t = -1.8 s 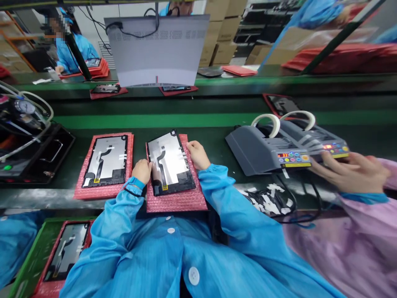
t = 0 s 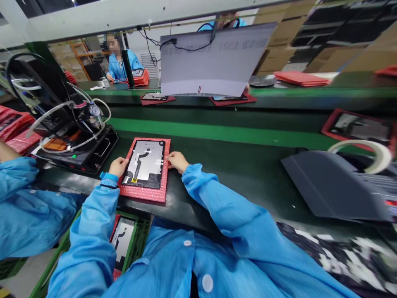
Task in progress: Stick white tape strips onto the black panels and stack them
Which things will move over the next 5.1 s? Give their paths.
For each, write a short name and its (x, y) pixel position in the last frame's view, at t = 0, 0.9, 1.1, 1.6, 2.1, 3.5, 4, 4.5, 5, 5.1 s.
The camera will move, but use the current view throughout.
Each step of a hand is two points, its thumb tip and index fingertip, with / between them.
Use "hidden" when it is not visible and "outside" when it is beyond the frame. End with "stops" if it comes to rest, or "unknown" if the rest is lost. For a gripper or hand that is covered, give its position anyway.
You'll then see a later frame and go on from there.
black panel on pink bubble wrap: (146, 164) (146, 165) (150, 166) (147, 164) (130, 152) stops
black panel on pink bubble wrap: (360, 129) (360, 129) (360, 129) (360, 129) (360, 129) (360, 129) (360, 129) (320, 112) (297, 120) (292, 122)
white tape strip: hidden hidden hidden hidden hidden outside outside (310, 186) (303, 184) (301, 182)
white tape strip: hidden hidden hidden hidden hidden outside outside outside (326, 192) (313, 187)
left hand: (127, 160)/(127, 165) (132, 157)/(131, 161) (133, 159)/(132, 162) (128, 159)/(129, 161) (126, 146)/(126, 146) (247, 155)/(245, 156) (245, 141)/(242, 139) (269, 129)/(266, 133) (260, 127)/(257, 130) (255, 129)/(253, 131)
right hand: (164, 160)/(166, 160) (163, 176)/(159, 168) (162, 176)/(159, 169) (157, 176)/(153, 169) (162, 178)/(159, 170) outside outside (309, 194)/(342, 193) (302, 192)/(321, 189) (303, 191)/(318, 189)

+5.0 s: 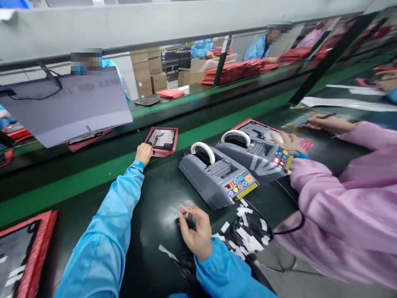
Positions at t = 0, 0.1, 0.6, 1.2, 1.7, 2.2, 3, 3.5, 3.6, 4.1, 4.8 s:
black panel on pink bubble wrap: (162, 140) (158, 144) (136, 219) (141, 241) stops
white tape strip: (176, 210) (174, 209) (174, 211) (147, 264) (151, 251) (159, 238) stops
white tape strip: (190, 209) (183, 208) (186, 208) (146, 247) (154, 234) (161, 221) (163, 221) (157, 233) (156, 237) (156, 234) (158, 232)
left hand: (151, 149)/(152, 151) (146, 154)/(147, 156) (131, 263)/(132, 263) (143, 263)/(142, 258) (148, 250)/(146, 254) (154, 235)/(153, 240) (156, 237)/(155, 240) (151, 226)/(150, 227) (152, 228)/(150, 231) stops
right hand: (182, 214)/(185, 211) (181, 213)/(184, 211) (178, 216)/(190, 213) (146, 270)/(156, 240) (151, 256)/(163, 231) (159, 237)/(167, 220) (164, 236)/(165, 222) (162, 230)/(165, 232) (159, 234)/(162, 237) (160, 231)/(162, 232) (162, 225)/(162, 230)

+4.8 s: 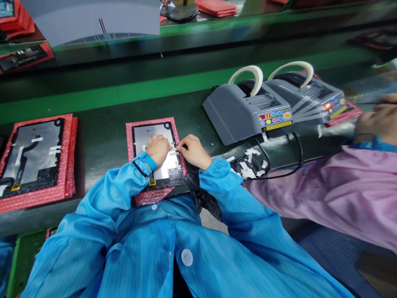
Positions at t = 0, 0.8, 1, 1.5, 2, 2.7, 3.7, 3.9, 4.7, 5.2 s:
black panel on pink bubble wrap: (156, 155) (156, 155) (156, 155) (159, 153) (90, 156) (51, 159) (45, 157) stops
white tape strip: (174, 153) (174, 153) (174, 153) (171, 149) (105, 145) (62, 154) (50, 157) stops
white tape strip: (174, 149) (175, 150) (175, 150) (170, 144) (100, 139) (60, 150) (50, 153) stops
white tape strip: hidden hidden hidden hidden hidden hidden (271, 133) (271, 133) (290, 136) (298, 132)
left hand: (170, 146)/(167, 151) (169, 148)/(167, 146) (142, 145)/(137, 147) (131, 156)/(129, 162) (50, 169)/(46, 158) outside (132, 143)/(130, 141) (148, 136)/(147, 137) stops
right hand: (177, 147)/(176, 150) (182, 158)/(175, 151) (188, 156)/(181, 149) (171, 147)/(172, 150) (87, 161)/(86, 134) (61, 156)/(57, 149) (155, 153)/(157, 148) (238, 142)/(233, 147) (289, 137)/(278, 144) (282, 131)/(286, 140)

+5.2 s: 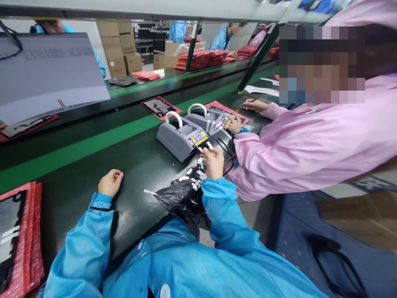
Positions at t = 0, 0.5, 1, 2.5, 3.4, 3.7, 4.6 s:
black panel on pink bubble wrap: (160, 108) (160, 108) (160, 108) (131, 111) (115, 203) (115, 203) (121, 199)
white tape strip: (200, 150) (188, 156) (149, 140) (148, 140) (133, 181) (134, 185) (128, 192)
white tape strip: (210, 146) (202, 149) (158, 133) (156, 132) (137, 171) (140, 176) (130, 174)
left hand: (121, 174)/(121, 176) (125, 174)/(125, 175) (142, 129)/(143, 129) (124, 121)/(121, 121) (98, 234)/(99, 222) (95, 237)/(97, 227) (126, 191)/(125, 196)
right hand: (203, 147)/(210, 151) (193, 157)/(204, 154) (152, 144)/(158, 140) (153, 141)/(159, 138) (138, 194)/(141, 176) (140, 198)/(144, 180) (132, 189)/(137, 177)

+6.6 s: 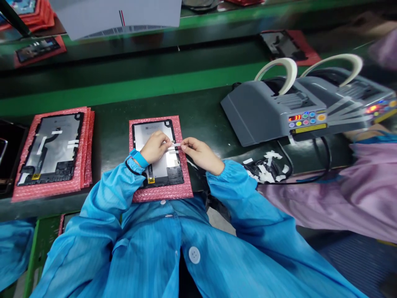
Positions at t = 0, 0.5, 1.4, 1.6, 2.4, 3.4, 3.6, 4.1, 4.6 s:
black panel on pink bubble wrap: (158, 154) (158, 154) (158, 154) (158, 154) (161, 150) (67, 146) stops
white tape strip: (174, 152) (174, 152) (174, 152) (174, 152) (172, 150) (70, 145) stops
white tape strip: (176, 145) (174, 146) (174, 147) (173, 148) (171, 146) (70, 140) stops
white tape strip: hidden hidden hidden hidden (291, 138) (291, 138) (291, 138) (296, 134) (334, 134)
left hand: (169, 143)/(169, 146) (168, 144)/(168, 148) (168, 147)/(167, 149) (169, 147)/(168, 146) (129, 153)/(129, 154) (33, 146)/(26, 139) (139, 165)/(139, 159) (176, 149)/(174, 150) (175, 150)/(174, 152)
right hand: (181, 147)/(181, 147) (178, 145)/(178, 147) (179, 145)/(179, 147) (182, 153)/(174, 149) (168, 139)/(173, 140) (125, 167)/(131, 162) (208, 154)/(207, 157) (308, 133)/(295, 141) (337, 138)/(325, 145)

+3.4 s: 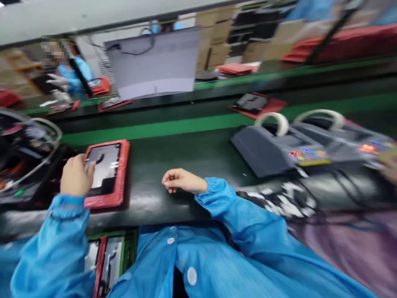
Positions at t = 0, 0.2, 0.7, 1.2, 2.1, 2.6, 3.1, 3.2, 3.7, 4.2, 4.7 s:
black panel on pink bubble wrap: (254, 103) (254, 103) (254, 103) (254, 103) (254, 103) (254, 103) (239, 97) (237, 96) (217, 124) (184, 177) (183, 179)
white tape strip: hidden hidden hidden (316, 174) (222, 138) (224, 136) (221, 138) (222, 138) (237, 134) (200, 151) (184, 162)
white tape strip: (302, 172) (302, 172) (309, 171) (344, 173) (221, 136) (224, 139) (224, 142) (225, 141) (243, 135) (206, 141) (187, 149)
left hand: (100, 163)/(96, 158) (170, 185)/(169, 181) (197, 176)/(196, 178) (197, 178)/(195, 179) (193, 135)/(192, 134) (204, 108)/(198, 110) unknown
right hand: (162, 185)/(164, 182) (228, 180)/(227, 184) (316, 170)/(309, 177) (343, 175)/(340, 183) (225, 146)/(230, 142) (227, 143)/(233, 136) (225, 145)/(230, 138) (225, 145)/(230, 138) (238, 140)/(247, 137) (202, 153)/(210, 145) (185, 161)/(189, 152)

